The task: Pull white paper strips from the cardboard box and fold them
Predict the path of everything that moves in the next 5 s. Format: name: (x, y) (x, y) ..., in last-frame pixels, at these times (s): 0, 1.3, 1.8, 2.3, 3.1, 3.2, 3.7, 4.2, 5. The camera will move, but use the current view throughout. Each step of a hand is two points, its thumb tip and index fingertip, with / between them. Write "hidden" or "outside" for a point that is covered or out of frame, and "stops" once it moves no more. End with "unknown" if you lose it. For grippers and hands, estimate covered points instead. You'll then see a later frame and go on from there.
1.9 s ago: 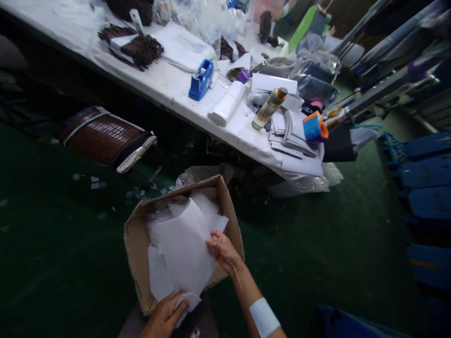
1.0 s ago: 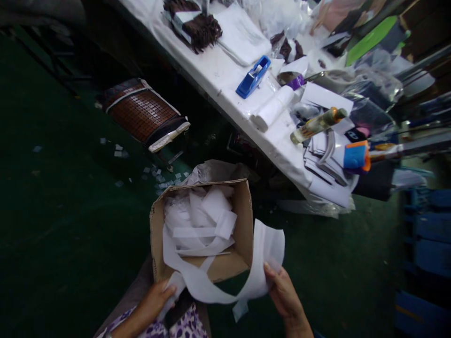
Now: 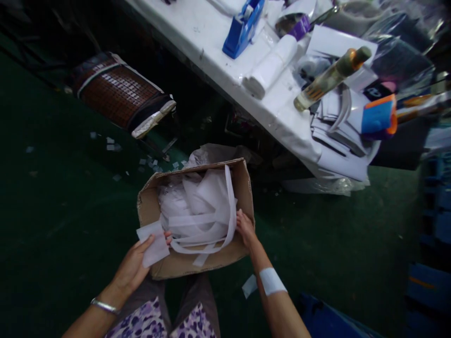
long white paper strip: hidden (183, 248) (195, 291) outside outside outside outside outside hidden
small white paper square: (153, 243) (179, 228) (239, 295) (290, 319) hidden hidden outside outside hidden
left hand: (158, 238)/(163, 232) (188, 220)/(189, 219) (168, 305)/(173, 284) outside/(147, 269) unknown

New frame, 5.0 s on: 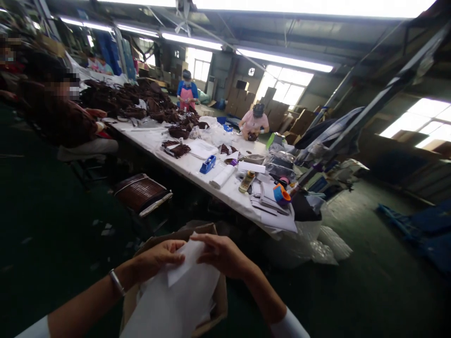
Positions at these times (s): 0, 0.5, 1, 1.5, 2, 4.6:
long white paper strip: (173, 302) (169, 305) (170, 311) (166, 296) (170, 297) (216, 270)
left hand: (186, 259)/(195, 252) (184, 258)/(196, 239) (195, 270)/(206, 251) (189, 251)/(199, 249) (187, 260)/(194, 243) (207, 266)/(213, 251)
right hand: (198, 262)/(194, 238) (206, 266)/(197, 248) (207, 264)/(205, 256) (196, 256)/(198, 238) (190, 252)/(195, 237) (218, 254)/(232, 253)

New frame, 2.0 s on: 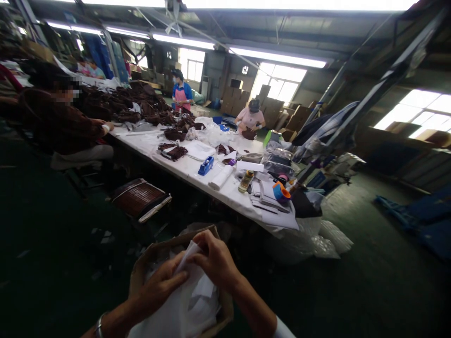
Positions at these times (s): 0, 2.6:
long white paper strip: (173, 310) (220, 278)
left hand: (189, 270)/(196, 250) (210, 274)/(216, 258)
right hand: (191, 261)/(196, 244) (221, 261)/(235, 259)

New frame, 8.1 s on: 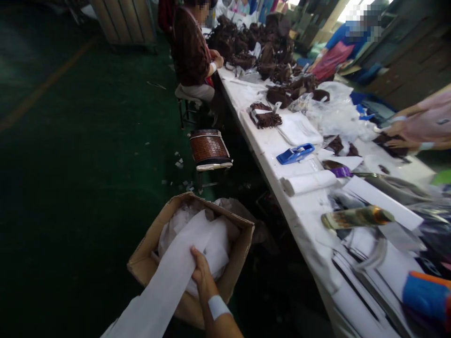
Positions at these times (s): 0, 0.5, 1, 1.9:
long white paper strip: (169, 277) (151, 296) outside outside
right hand: (192, 249)/(186, 250) (206, 241)/(208, 234) (205, 333)/(188, 318) outside/(195, 332)

